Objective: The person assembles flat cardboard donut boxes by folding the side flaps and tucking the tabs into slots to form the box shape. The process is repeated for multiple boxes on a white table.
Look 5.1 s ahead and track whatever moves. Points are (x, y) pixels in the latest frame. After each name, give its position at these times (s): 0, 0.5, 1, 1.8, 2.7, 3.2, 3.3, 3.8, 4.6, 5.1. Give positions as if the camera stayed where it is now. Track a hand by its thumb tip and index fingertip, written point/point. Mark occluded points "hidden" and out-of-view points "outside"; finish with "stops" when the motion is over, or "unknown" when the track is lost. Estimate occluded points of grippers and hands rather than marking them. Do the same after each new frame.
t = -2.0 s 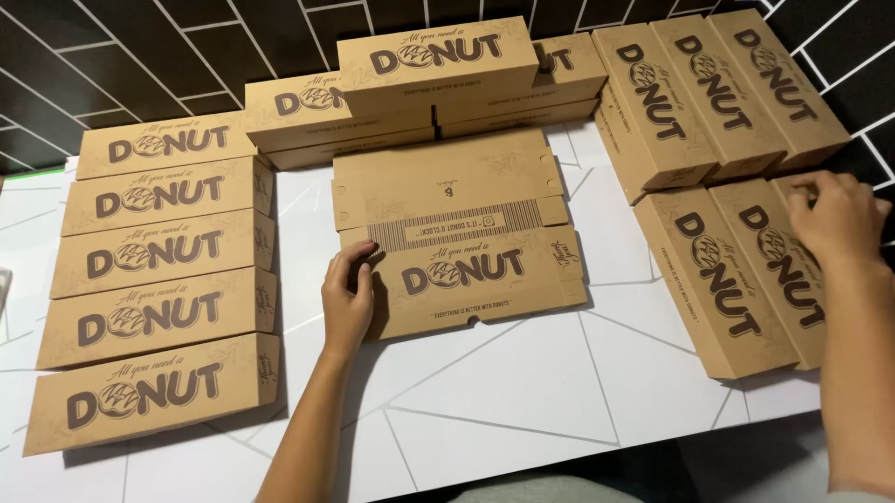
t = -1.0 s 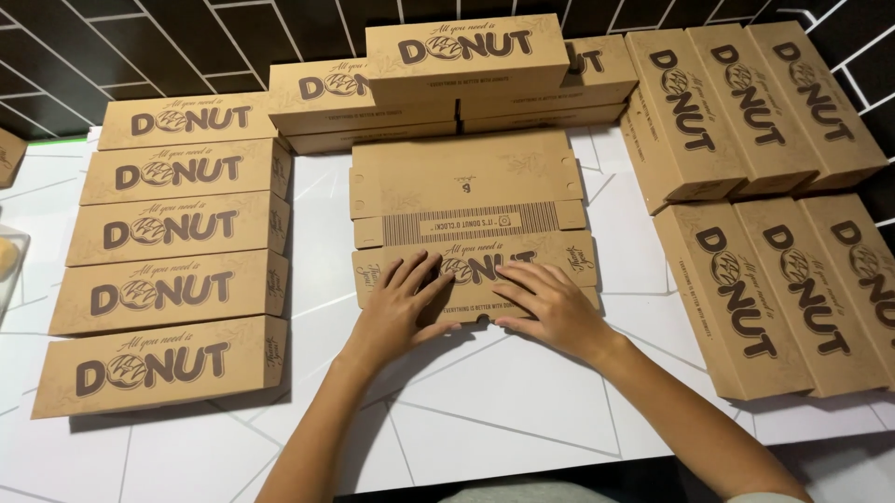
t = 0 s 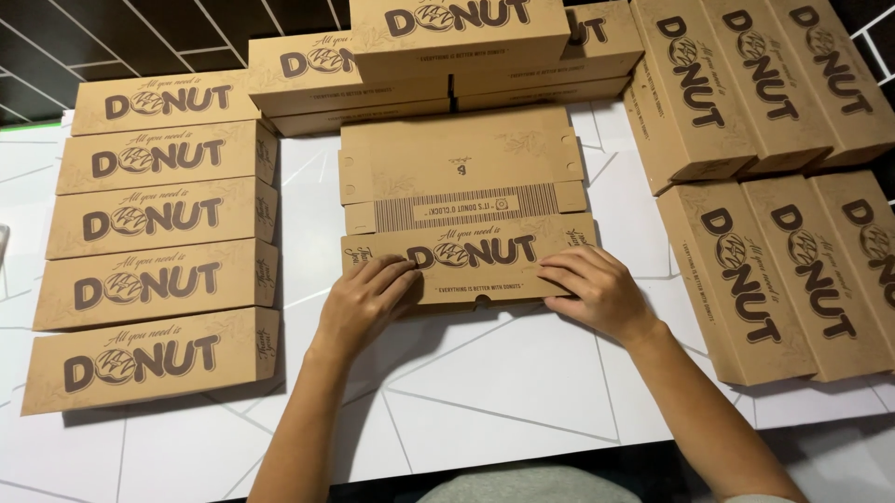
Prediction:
brown cardboard donut box: (466, 207) (466, 206) (465, 204) (472, 189) (471, 231) (472, 209) stops
left hand: (412, 291)/(415, 275) (369, 256)/(372, 253) (371, 254)/(372, 250) (341, 236)/(343, 232) (350, 181)/(339, 177) (339, 253)/(339, 254) (346, 274)/(346, 272) (363, 297)/(363, 292) (351, 300)/(371, 280) (360, 288)/(368, 268)
right hand: (541, 295)/(539, 276) (564, 280)/(527, 265) (559, 274)/(531, 263) (630, 214)/(625, 207) (572, 158)/(574, 151) (588, 207)/(591, 208) (597, 221)/(603, 234) (594, 252)/(604, 275) (576, 266)/(574, 264) (579, 266)/(577, 259)

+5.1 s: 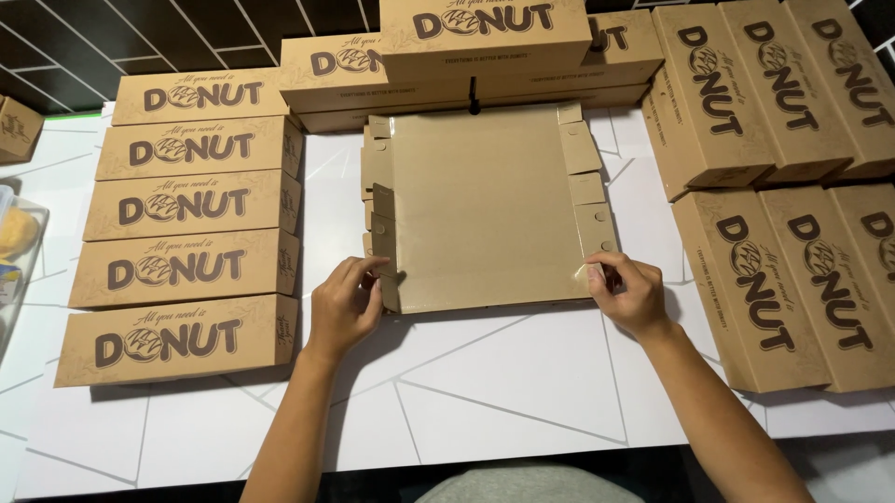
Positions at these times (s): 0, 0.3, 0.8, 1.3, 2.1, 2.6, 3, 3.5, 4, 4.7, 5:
brown cardboard donut box: (485, 207) (486, 207) (487, 205) (485, 196) (481, 188) stops
left hand: (377, 281)/(385, 262) (400, 288)/(383, 255) (418, 304)/(396, 302) (401, 286)/(390, 283) (392, 267)/(394, 260) (393, 271)/(397, 260) (388, 270)/(393, 256) (387, 268)/(384, 254) (400, 270)/(405, 259) (577, 252)/(586, 235) (578, 255)/(590, 235)
right hand: (591, 268)/(589, 262) (591, 268)/(589, 262) (582, 275)/(613, 288) (594, 256)/(602, 256) (589, 250)/(591, 240) (589, 251)/(589, 239) (591, 250)/(589, 240) (588, 251)/(588, 241) (592, 251)/(592, 244) (606, 238)/(602, 234) (616, 237)/(617, 243)

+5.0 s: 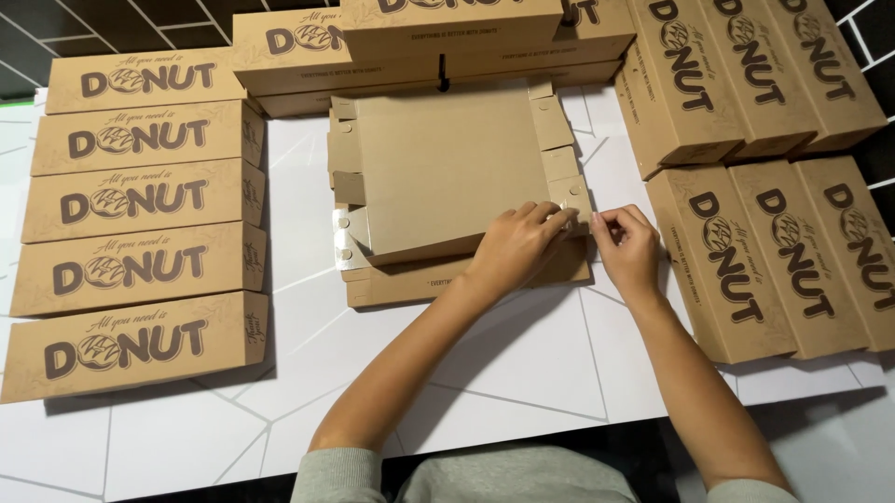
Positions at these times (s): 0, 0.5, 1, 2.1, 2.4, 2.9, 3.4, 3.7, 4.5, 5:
left hand: (559, 236)/(570, 215) (559, 236)/(566, 215) (555, 238)/(563, 217) (550, 237)/(564, 222) (552, 240)/(556, 225) (536, 243)/(540, 241) (534, 240)/(538, 243) (534, 239)/(539, 243) (469, 217)/(474, 197) (330, 244)/(322, 256)
right hand: (596, 217)/(596, 222) (586, 213)/(579, 223) (585, 210)/(578, 224) (571, 254)/(566, 222) (565, 210)/(572, 233) (557, 215)/(588, 241) (556, 217)/(583, 241) (558, 219)/(582, 240) (555, 203)/(579, 214) (435, 241)/(428, 229)

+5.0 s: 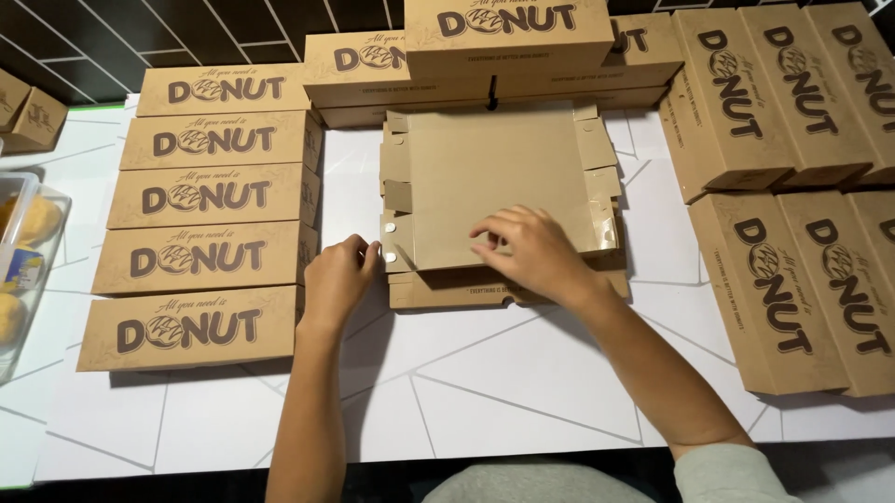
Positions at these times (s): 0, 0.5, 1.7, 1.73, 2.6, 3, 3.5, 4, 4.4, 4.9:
left hand: (375, 247)/(365, 258) (387, 242)/(384, 261) (399, 240)/(406, 253) (399, 239)/(405, 252) (409, 241)/(408, 255) (410, 251)/(402, 240) (415, 249)/(407, 239) (413, 251)/(408, 244) (414, 251)/(409, 245) (416, 242)/(408, 246)
right hand: (478, 249)/(471, 237) (421, 269)/(402, 246) (427, 266)/(410, 243) (427, 266)/(410, 242) (423, 269)/(411, 244) (460, 250)/(450, 238) (618, 217)/(633, 224) (598, 237)/(613, 227) (602, 234)/(614, 227) (604, 223)/(620, 230)

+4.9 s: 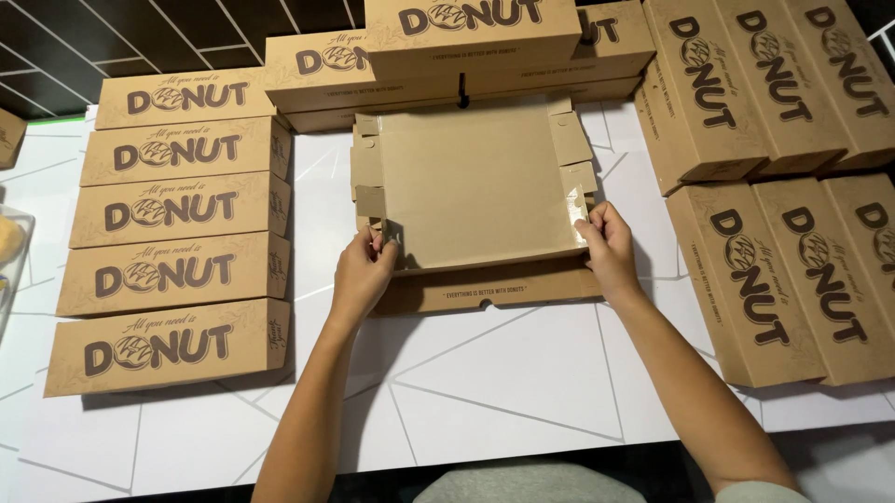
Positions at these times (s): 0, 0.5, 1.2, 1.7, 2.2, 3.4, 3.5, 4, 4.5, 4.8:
left hand: (391, 248)/(382, 253) (390, 254)/(384, 253) (342, 216)/(353, 212) (364, 227)/(396, 207) (388, 196)/(382, 183) (371, 184)/(363, 164) (381, 173)/(370, 156) (384, 178)/(389, 172) (408, 173)/(402, 185) (381, 180)/(387, 199)
right hand: (580, 223)/(596, 229) (583, 227)/(600, 227) (615, 187)/(601, 188) (598, 159)/(558, 183) (558, 174)/(596, 160) (577, 149)/(568, 149) (569, 148)/(556, 150) (572, 164)/(563, 164) (553, 164)/(556, 168) (569, 154)/(569, 173)

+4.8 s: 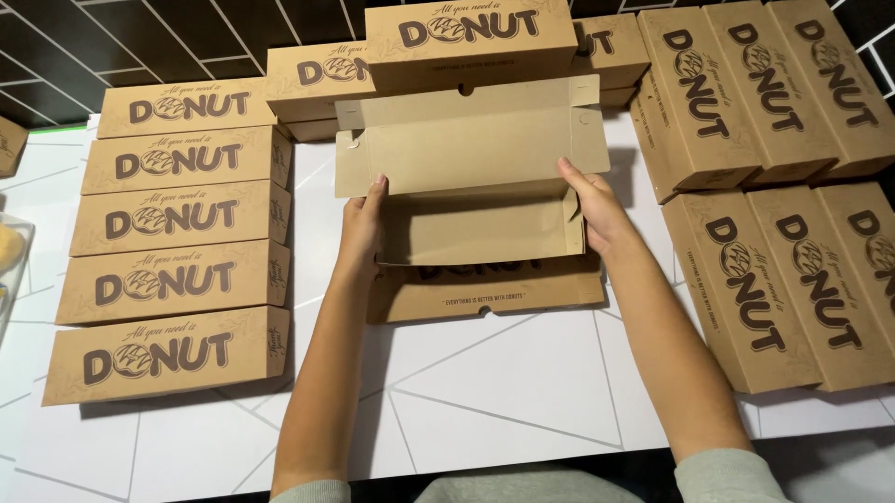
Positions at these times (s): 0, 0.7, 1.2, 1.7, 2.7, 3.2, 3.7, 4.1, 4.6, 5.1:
brown cardboard donut box: (475, 187) (477, 191) (462, 183) (465, 177) (470, 182) (458, 176) (434, 178) stops
left hand: (379, 186)/(385, 205) (403, 179)/(386, 188) (380, 168)/(364, 186) (376, 176)/(365, 179) (369, 192)/(380, 198) (355, 186)/(345, 173) (514, 221)/(521, 198) (526, 212)/(525, 199) (517, 213)/(517, 209) (520, 215)/(518, 213)
right hand: (565, 160)/(565, 178) (553, 175)/(560, 189) (552, 177)/(554, 176) (551, 178)/(554, 173) (551, 172)/(552, 183) (540, 189)/(545, 175) (518, 193)/(521, 184) (514, 196)/(514, 208) (528, 200)/(541, 196) (528, 204)/(543, 196)

